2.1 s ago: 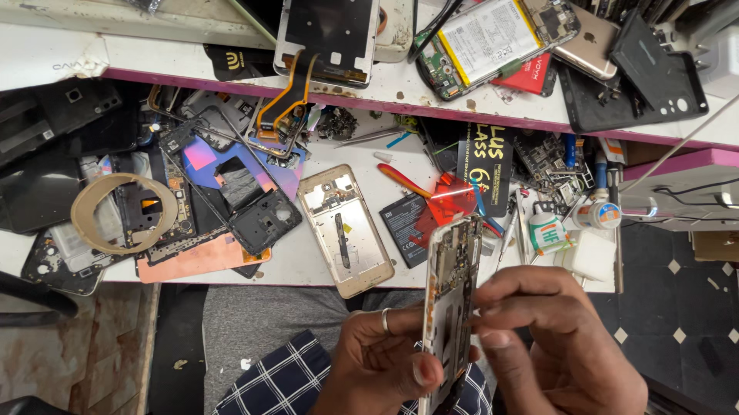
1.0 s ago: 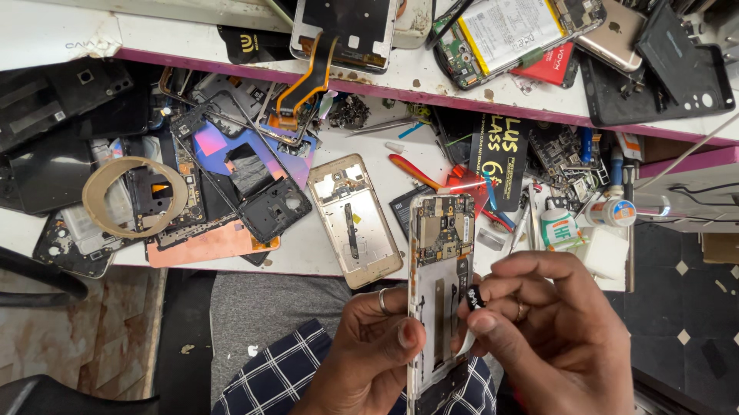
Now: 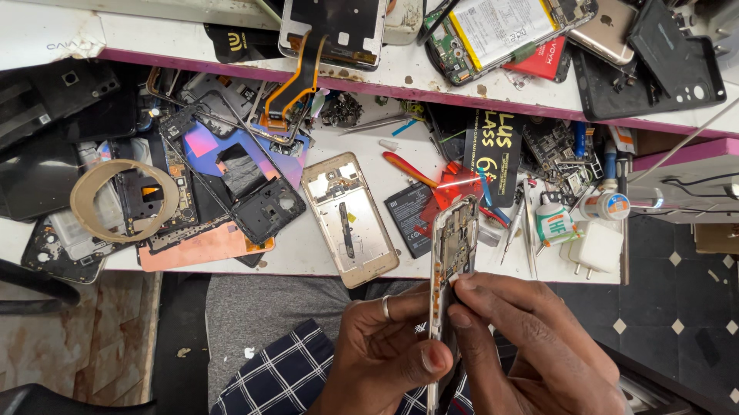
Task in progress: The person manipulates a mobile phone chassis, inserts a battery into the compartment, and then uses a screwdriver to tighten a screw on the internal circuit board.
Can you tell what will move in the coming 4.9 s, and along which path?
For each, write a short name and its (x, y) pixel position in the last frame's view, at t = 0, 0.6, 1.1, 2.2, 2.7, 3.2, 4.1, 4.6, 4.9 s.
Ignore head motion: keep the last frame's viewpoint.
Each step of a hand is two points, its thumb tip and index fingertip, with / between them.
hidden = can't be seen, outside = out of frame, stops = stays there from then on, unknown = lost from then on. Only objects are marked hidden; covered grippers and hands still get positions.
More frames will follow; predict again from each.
opened white phone chassis: (450, 305) (453, 306) (456, 304) (455, 305) (452, 305) (457, 305) (450, 302) (445, 299) (440, 294)
left hand: (439, 344)/(461, 292) (442, 351)/(453, 286) (453, 354)/(457, 287) (454, 354)/(463, 288) (438, 339)/(455, 293) (433, 330)/(460, 295) (412, 313)/(432, 289) (412, 304)/(443, 285) (410, 295)/(435, 274)
right hand: (465, 305)/(466, 281) (462, 310)/(465, 283) (468, 313)/(473, 286) (471, 313)/(472, 283) (486, 311)/(462, 274) (482, 301)/(470, 271) (446, 350)/(448, 267) (443, 364)/(440, 264) (441, 360)/(437, 262)

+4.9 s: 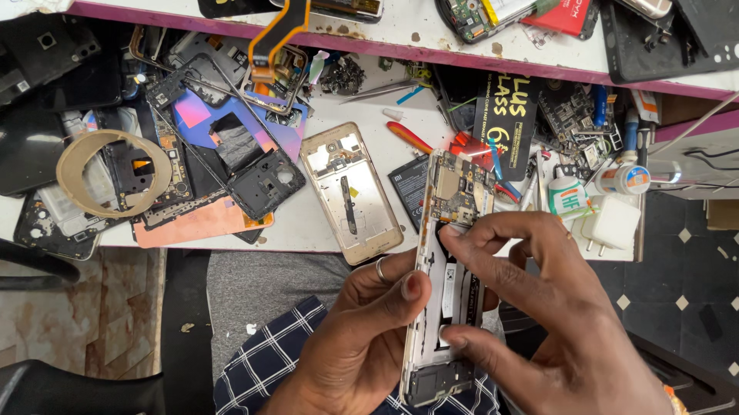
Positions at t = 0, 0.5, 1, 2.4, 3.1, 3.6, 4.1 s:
opened white phone chassis: (448, 278) (451, 279) (455, 282) (470, 299) (484, 303) (487, 301) (477, 294)
left hand: (416, 279)/(443, 256) (421, 294)/(431, 260) (424, 286)/(449, 261) (443, 312)/(483, 286) (455, 321)/(499, 288) (457, 319)/(498, 288) (443, 303)/(477, 282)
right hand: (448, 346)/(446, 244) (448, 323)/(447, 239) (462, 298)/(461, 236) (488, 286)/(489, 258) (495, 273)/(522, 251) (489, 273)/(513, 261) (489, 277)/(493, 254)

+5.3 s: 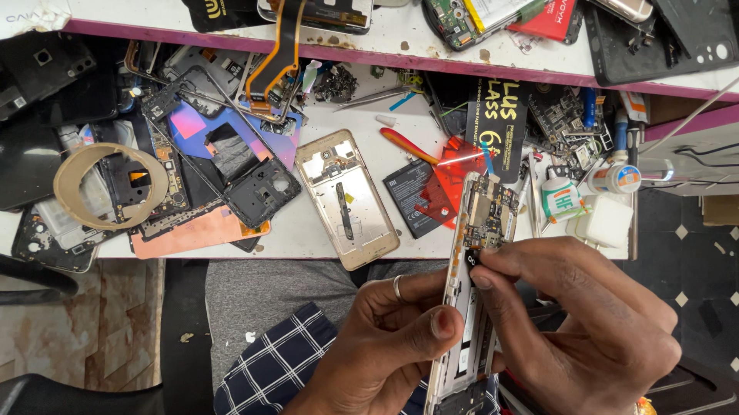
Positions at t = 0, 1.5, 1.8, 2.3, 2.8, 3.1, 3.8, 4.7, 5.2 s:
opened white phone chassis: (473, 300) (474, 304) (474, 306) (466, 303) (483, 315) (493, 325) (490, 319) (443, 278) (441, 292)
left hand: (446, 312)/(473, 282) (448, 320)/(481, 287) (449, 321)/(484, 288) (447, 326)/(471, 285) (447, 339)/(495, 312) (466, 347)/(511, 324) (466, 331)/(509, 316) (411, 280)/(432, 252) (404, 294)/(453, 268)
right hand: (487, 267)/(503, 243) (491, 276)/(501, 259) (493, 280)/(504, 255) (492, 279)/(487, 254) (527, 261)/(562, 200) (513, 274)/(520, 198) (505, 266)/(529, 181) (434, 361)/(515, 162) (437, 318)/(543, 148)

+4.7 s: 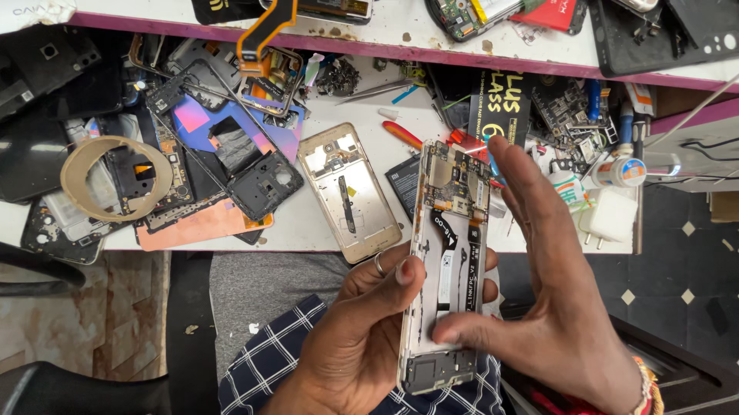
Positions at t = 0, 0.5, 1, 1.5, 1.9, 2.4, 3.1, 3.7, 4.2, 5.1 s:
opened white phone chassis: (447, 267) (445, 281) (393, 225) (400, 203) (412, 220) (415, 252) (384, 252) (379, 255) (332, 269) (310, 274)
red transparent plastic film: (466, 144) (466, 144) (466, 144) (466, 144) (466, 144) (466, 144) (466, 144) (466, 144) (466, 144) (443, 171)
left hand: (415, 270)/(435, 244) (408, 283)/(456, 258) (400, 241)/(391, 197) (439, 265)/(394, 201) (436, 296)/(404, 223) (394, 286)/(393, 245) (345, 246)/(370, 233) (326, 231)/(361, 220) (245, 232)/(353, 211) (219, 231)/(330, 220)
right hand: (438, 349)/(518, 150) (441, 307)/(547, 136) (454, 274)/(451, 244) (431, 319)/(442, 257) (459, 303)/(458, 274) (581, 293)/(463, 284) (420, 327)/(417, 298) (405, 333)/(409, 298) (410, 311)/(405, 289) (442, 200)/(481, 165)

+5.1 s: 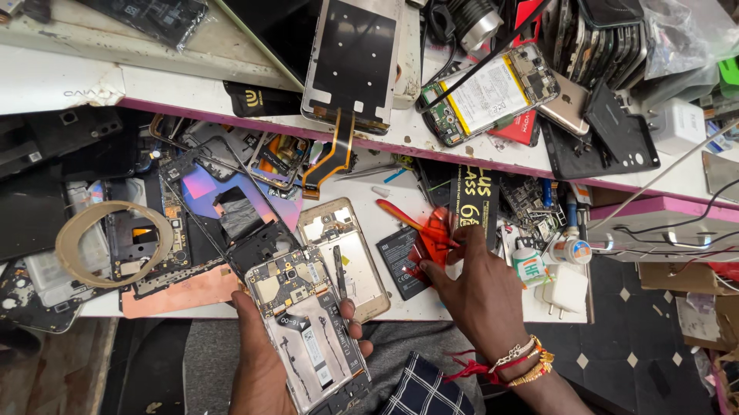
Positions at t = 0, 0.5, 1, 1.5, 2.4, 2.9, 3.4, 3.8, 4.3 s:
opened white phone chassis: (309, 334) (311, 333) (312, 331) (335, 329) (364, 316) (367, 318) (372, 317) (379, 320) (381, 321)
black Mi battery: (405, 262) (405, 262) (409, 259) (431, 293) (376, 330) (377, 333) (382, 333) (387, 334) (388, 336)
red transparent plastic film: (433, 242) (500, 209) (485, 219) stops
red and yellow screwdriver: (426, 231) (426, 231) (424, 227) (399, 257) stops
left hand: (227, 291)/(328, 281) (228, 286)/(331, 279) (232, 292)/(330, 270) (261, 282)/(356, 275) (287, 284)/(373, 269) (293, 283)/(384, 280) (295, 283)/(391, 277) (302, 283)/(399, 279) (299, 278)/(402, 282)
right hand: (427, 265)/(461, 236) (508, 224)/(533, 214) (400, 278)/(430, 250) (455, 309)/(444, 266) (396, 345)/(400, 282) (392, 345)/(392, 293) (373, 370)/(373, 315) (372, 368)/(375, 315) (370, 379)/(374, 325)

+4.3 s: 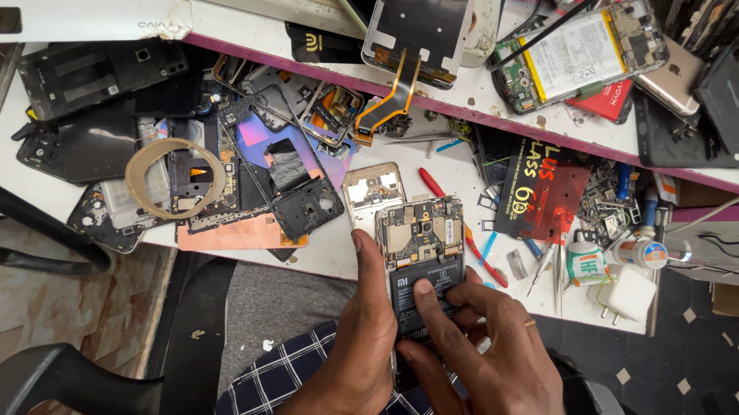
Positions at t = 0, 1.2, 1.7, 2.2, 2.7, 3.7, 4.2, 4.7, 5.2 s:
opened white phone chassis: (427, 290) (431, 302) (441, 309) (441, 315) (466, 323) (468, 322) (422, 315) (402, 299) (404, 288)
black Mi battery: (431, 308) (429, 325) (438, 333) (444, 335) (461, 341) (461, 339) (428, 335) (409, 320) (410, 308)
left hand: (349, 234)/(454, 255) (457, 310)/(456, 261) (470, 314)/(464, 277) (472, 321)/(475, 280) (497, 341)/(505, 288) (496, 339)/(497, 283) (446, 301)/(459, 281) (412, 274)/(443, 262) (409, 262)/(441, 250)
right hand: (406, 348)/(418, 294) (444, 352)/(457, 289) (454, 363)/(469, 294) (492, 311)/(507, 272) (499, 306)/(496, 283) (499, 312)/(482, 268) (512, 282)/(513, 257) (475, 303)/(488, 295) (425, 339)/(418, 304)

